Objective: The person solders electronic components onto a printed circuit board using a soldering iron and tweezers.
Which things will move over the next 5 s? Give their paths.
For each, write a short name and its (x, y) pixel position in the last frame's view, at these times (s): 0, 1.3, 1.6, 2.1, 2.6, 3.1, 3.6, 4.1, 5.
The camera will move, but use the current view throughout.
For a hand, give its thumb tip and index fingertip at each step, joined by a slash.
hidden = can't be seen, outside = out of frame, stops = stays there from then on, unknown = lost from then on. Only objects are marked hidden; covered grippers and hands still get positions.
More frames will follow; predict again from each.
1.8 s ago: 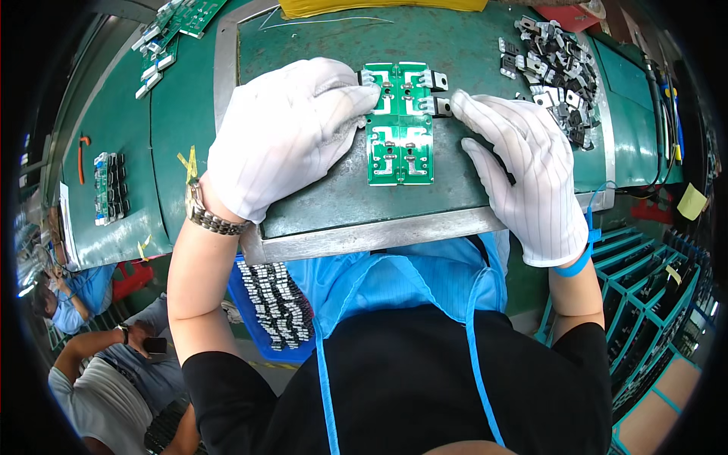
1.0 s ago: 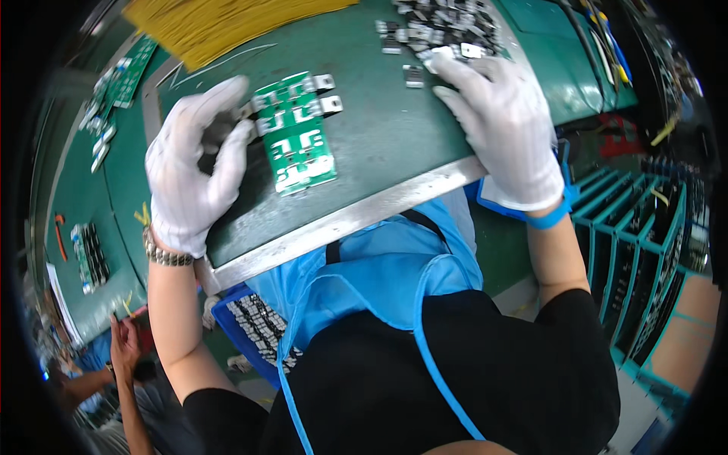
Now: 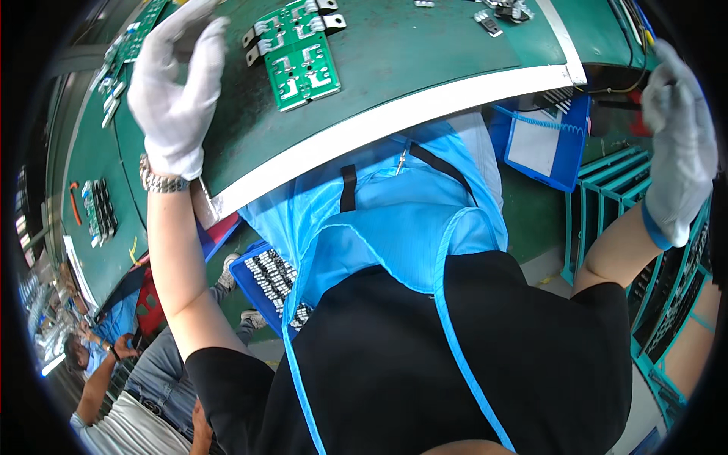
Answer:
black power transistor: outside outside outside outside (409, 13) (398, 30) (344, 48) stops
black power transistor: hidden hidden hidden (227, 103) (261, 66) (270, 82) stops
left hand: (204, 33)/(196, 3) (309, 138)/(303, 119) (323, 131)/(328, 93) (213, 117)/(210, 80) (253, 82)/(251, 60) (267, 92)/(267, 73) (269, 95)/(267, 74) (271, 99)/(272, 76) (255, 92)/(263, 68)

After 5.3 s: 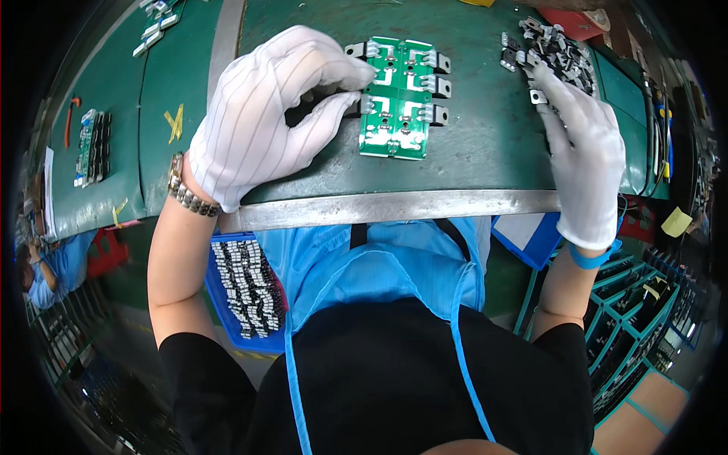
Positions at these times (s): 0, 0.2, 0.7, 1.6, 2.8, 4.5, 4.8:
black power transistor: hidden hidden hidden (536, 109) (436, 137) (434, 127) (434, 127)
left hand: (338, 93)/(359, 73) (343, 85)/(360, 68) (372, 83)/(383, 72) (386, 159)/(435, 123) (337, 154)/(353, 124) (335, 145)/(357, 128) (336, 144)/(359, 127)
right hand: (557, 107)/(549, 78) (556, 102)/(536, 66) (565, 110)/(564, 89) (543, 119)/(545, 90) (454, 152)/(452, 126) (461, 146)/(474, 129) (466, 264)/(468, 252)

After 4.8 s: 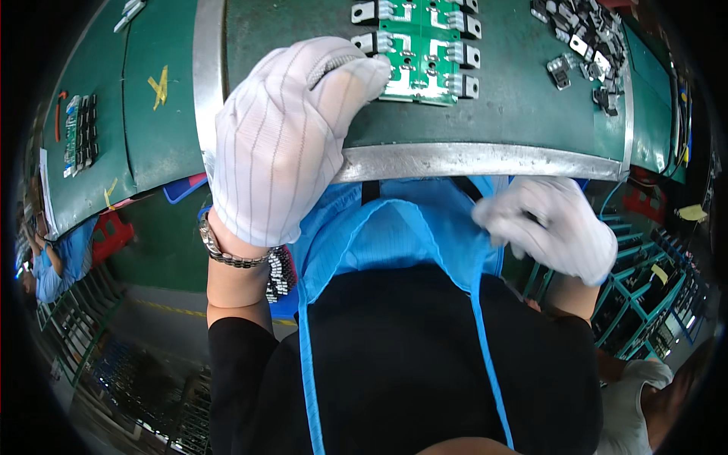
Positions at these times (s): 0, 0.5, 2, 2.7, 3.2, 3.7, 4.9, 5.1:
metal grounding clip on blue cord: hidden hidden hidden (566, 148) (553, 167) (552, 149) (536, 83) (579, 60)
right hand: (491, 229)/(493, 215) (437, 167)/(434, 143) (594, 108)/(584, 102) (572, 149)/(555, 138) (558, 177)/(537, 157) (558, 160)/(534, 141) (527, 110)/(521, 100) (572, 72)/(569, 57)

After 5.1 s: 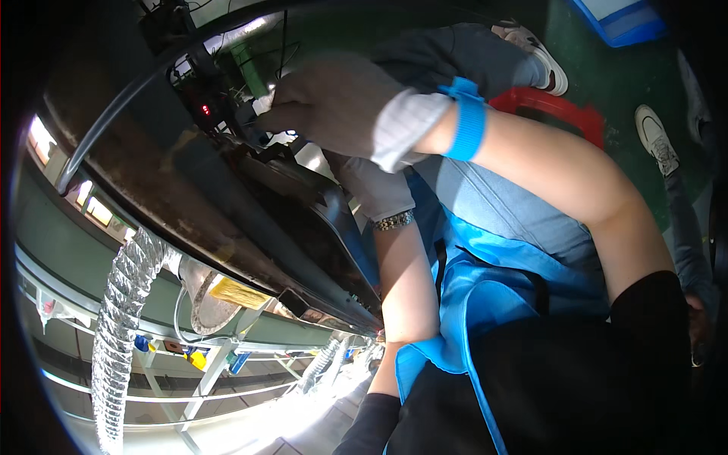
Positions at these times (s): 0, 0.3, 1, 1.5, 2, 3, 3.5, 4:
left hand: (352, 130)/(345, 110) (355, 152)/(348, 131) (388, 158)/(387, 144) (402, 188)/(390, 171) (409, 203)/(406, 186) (435, 208)/(431, 194) (438, 203)/(437, 185) (439, 199)/(439, 185)
right hand: (289, 118)/(277, 118) (260, 136)/(261, 135) (279, 128)/(262, 123) (295, 93)/(292, 73) (299, 92)/(283, 87) (266, 132)/(239, 126) (257, 113)/(261, 97) (272, 92)/(279, 69)

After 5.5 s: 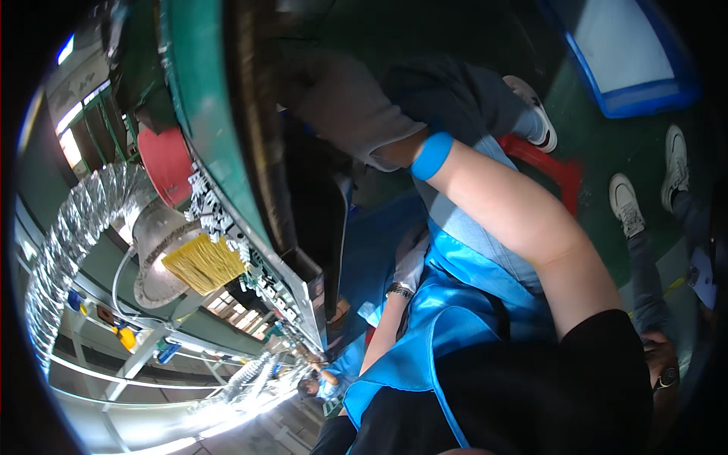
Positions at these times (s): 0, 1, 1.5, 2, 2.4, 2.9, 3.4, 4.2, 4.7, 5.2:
yellow rectangular pad: (205, 263) (205, 263) (205, 263) (217, 336) (301, 316) (318, 283) (301, 308) (293, 293) (291, 286) (291, 286)
left hand: (426, 233)/(427, 225) (390, 333)/(389, 315) (274, 307)/(233, 300) (239, 349)/(223, 352) (336, 361)/(316, 366) (353, 324)/(309, 317) (347, 350)/(304, 341) (324, 318)/(304, 317) (294, 308)/(245, 295) (307, 306)/(246, 282)
right hand: (273, 96)/(275, 87) (298, 327)/(257, 313) (246, 300)/(198, 283) (193, 283)/(172, 257) (227, 291)/(216, 270) (279, 282)/(270, 230) (264, 316)/(269, 267) (279, 286)/(271, 297) (267, 306)/(228, 285) (300, 295)/(241, 275)

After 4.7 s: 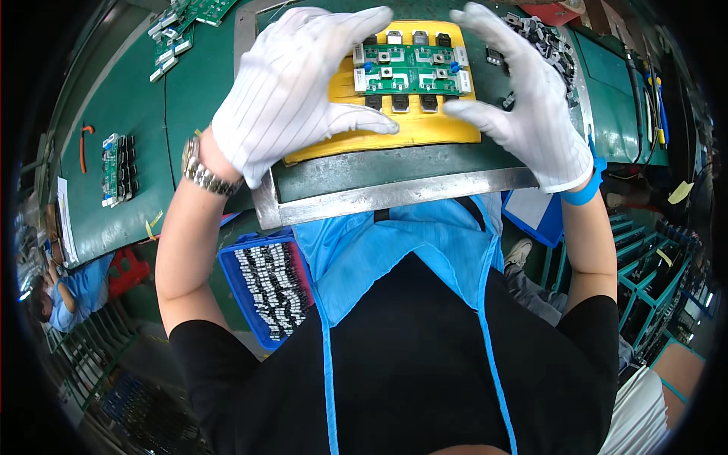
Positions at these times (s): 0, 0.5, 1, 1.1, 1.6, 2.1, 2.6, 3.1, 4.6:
thin silver solder wire: hidden hidden hidden hidden hidden (334, 24) outside (338, 57) (391, 55)
black-handled soldering iron: (632, 80) hidden hidden hidden hidden (635, 82) (666, 104) (621, 93) (494, 89)
left hand: (377, 114)/(384, 21) (389, 131)/(401, 22) (387, 119)/(407, 21) (397, 111)/(413, 13) (396, 117)/(406, 16) (289, 21)/outside (267, 13)/outside (306, 72)/(314, 52) (313, 43)/(319, 38)
right hand: (466, 93)/(473, 23) (440, 119)/(441, 26) (448, 123)/(451, 30) (447, 123)/(449, 27) (434, 117)/(432, 24) (652, 122)/(631, 93) (659, 85)/(658, 73) (608, 74)/(613, 60) (463, 106)/(487, 47)

